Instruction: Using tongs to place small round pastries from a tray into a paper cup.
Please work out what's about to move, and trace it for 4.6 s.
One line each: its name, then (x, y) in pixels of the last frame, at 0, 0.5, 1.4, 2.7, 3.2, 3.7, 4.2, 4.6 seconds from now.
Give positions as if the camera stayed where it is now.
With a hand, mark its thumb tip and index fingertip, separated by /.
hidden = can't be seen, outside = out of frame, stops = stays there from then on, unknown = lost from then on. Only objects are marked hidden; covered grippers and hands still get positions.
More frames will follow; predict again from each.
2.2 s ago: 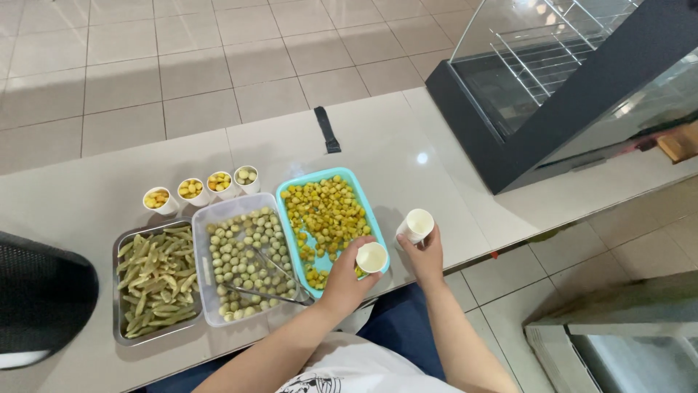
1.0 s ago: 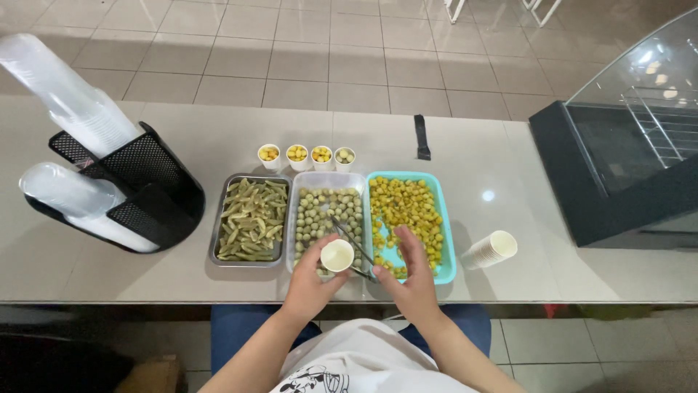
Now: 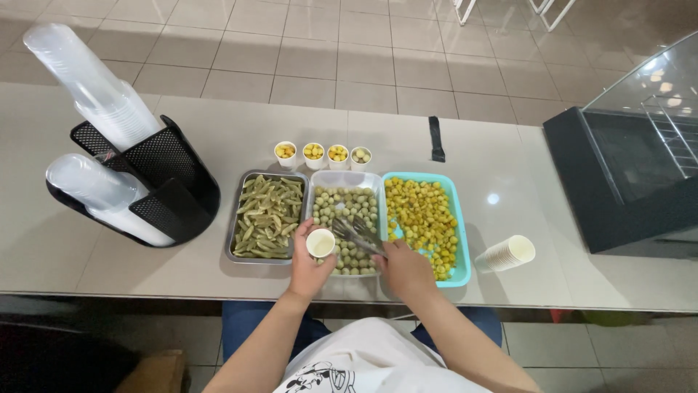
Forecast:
white paper cup: (321, 243) (320, 245) (327, 250) (329, 251) (332, 253) (334, 256) (335, 257) (324, 252)
metal tongs: (361, 237) (354, 250) (341, 222) (374, 246) (366, 234) (357, 205) (356, 213) (348, 232)
left hand: (333, 254)/(310, 220) (332, 255)/(311, 222) (344, 260)/(323, 224) (346, 260)/(329, 232) (348, 262)/(331, 237) (348, 266)/(336, 240) (348, 269)/(339, 241) (339, 260)/(323, 230)
right hand: (376, 258)/(386, 251) (374, 255)/(383, 270) (346, 231)/(341, 244) (395, 248)/(403, 257) (381, 240)/(390, 244) (367, 222)/(373, 234) (359, 234)/(368, 240) (364, 255)/(373, 241)

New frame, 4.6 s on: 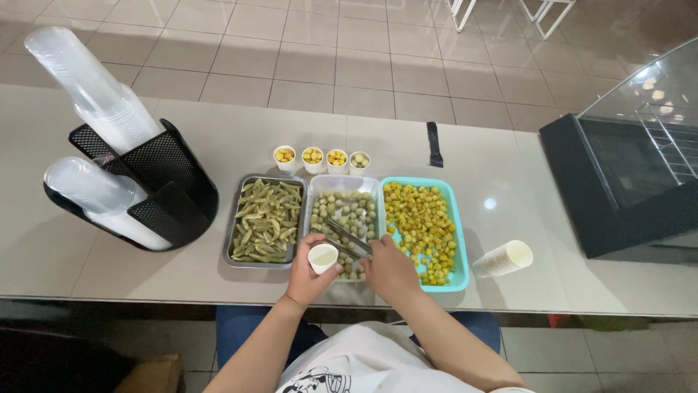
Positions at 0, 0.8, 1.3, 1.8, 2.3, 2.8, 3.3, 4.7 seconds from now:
metal tongs: (347, 239) (338, 229) (340, 224) (364, 218) (378, 223) (356, 232) (345, 221) (373, 215)
left hand: (338, 267)/(322, 236) (343, 272)/(330, 242) (343, 271)/(330, 242) (342, 268)/(323, 236) (348, 269)/(327, 243) (350, 273)/(333, 248) (347, 273)/(332, 247) (337, 265)/(324, 242)
right hand: (364, 262)/(372, 248) (351, 245)/(358, 266) (345, 239)/(340, 249) (380, 248)/(388, 243) (399, 247)/(409, 259) (369, 248)/(374, 260) (348, 239)/(351, 256) (389, 248)/(400, 240)

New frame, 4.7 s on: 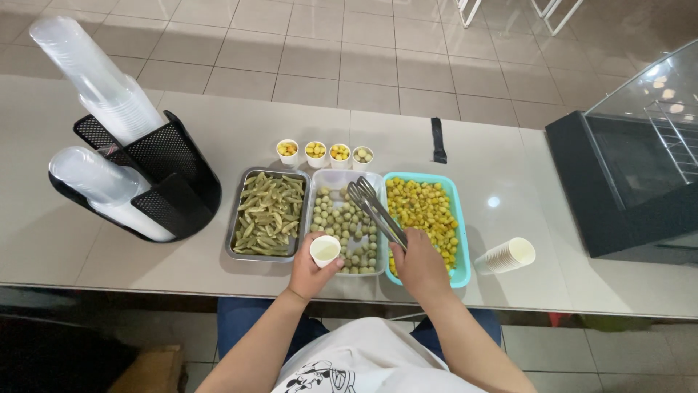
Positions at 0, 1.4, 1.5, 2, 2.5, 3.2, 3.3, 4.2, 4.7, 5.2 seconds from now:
metal tongs: (377, 212) (383, 231) (383, 234) (383, 230) (368, 247) (352, 238) (348, 237) (348, 223) (378, 218) (383, 244)
small round green pastry: hidden (348, 213) (346, 217) (331, 249) (330, 252) (329, 254) stops
right hand: (393, 245)/(404, 237) (404, 253)/(408, 242) (407, 258)/(408, 247) (409, 256)/(411, 249) (385, 259)/(401, 271) (372, 252)/(384, 265) (367, 253)/(376, 263) (355, 236)/(350, 249) (392, 247)/(403, 242) (404, 254)/(410, 264)

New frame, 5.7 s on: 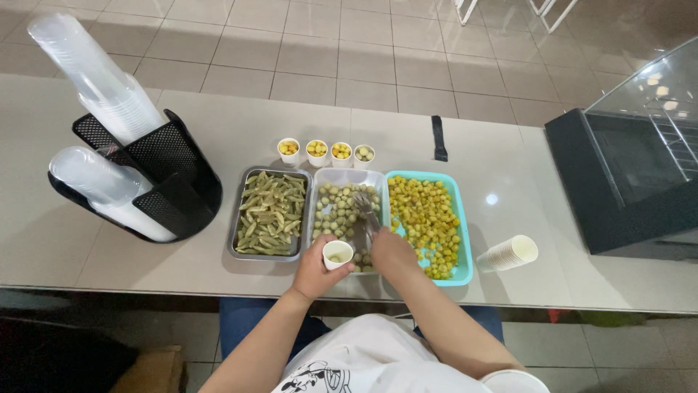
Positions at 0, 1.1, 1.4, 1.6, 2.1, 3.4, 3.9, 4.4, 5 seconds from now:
metal tongs: (369, 218) (370, 224) (375, 221) (376, 223) (378, 234) (360, 233) (341, 220) (371, 210) (387, 214)
right hand: (376, 236)/(384, 242) (374, 241)/(376, 251) (388, 251)/(400, 241) (389, 252)/(402, 240) (397, 250)/(411, 261) (376, 246)/(387, 256) (352, 237)/(351, 249) (382, 237)/(388, 229) (404, 241)/(410, 225)

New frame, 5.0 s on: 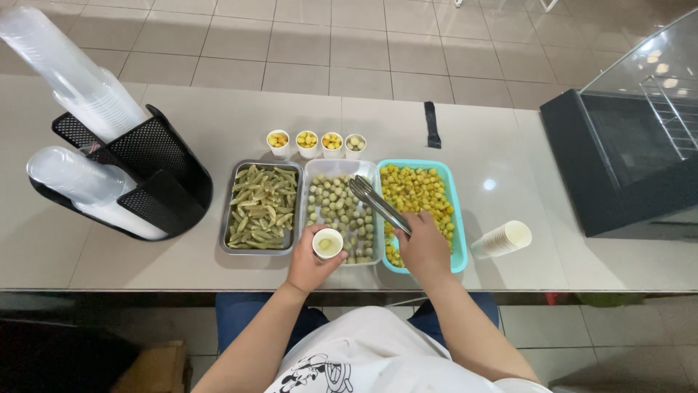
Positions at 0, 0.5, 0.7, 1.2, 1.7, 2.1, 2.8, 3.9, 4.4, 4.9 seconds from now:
metal tongs: (380, 205) (368, 217) (362, 217) (367, 222) (377, 216) (382, 225) (383, 215) (337, 207) (343, 210) (368, 202)
small round green pastry: hidden hidden hidden hidden (343, 200) (339, 215) (333, 243) stops
right hand: (397, 232)/(403, 216) (384, 243)/(392, 232) (385, 245)/(385, 234) (383, 248)/(392, 236) (402, 243)/(402, 223) (409, 249)/(407, 227) (406, 238)/(411, 237) (347, 226)/(351, 240) (350, 226)/(348, 236) (384, 233)/(393, 223)

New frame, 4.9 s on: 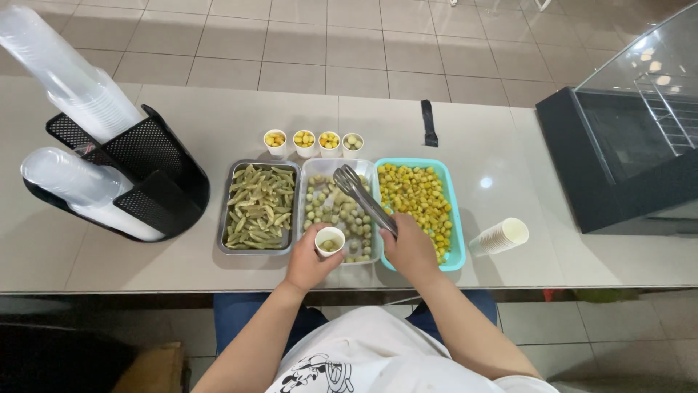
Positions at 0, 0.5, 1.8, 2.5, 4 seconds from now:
metal tongs: (365, 201) (376, 230) (340, 199) (366, 211) (332, 206)
right hand: (382, 231)/(391, 221) (395, 235)/(402, 246) (345, 222)/(350, 227) (385, 239)/(390, 222) (343, 222)/(346, 234)

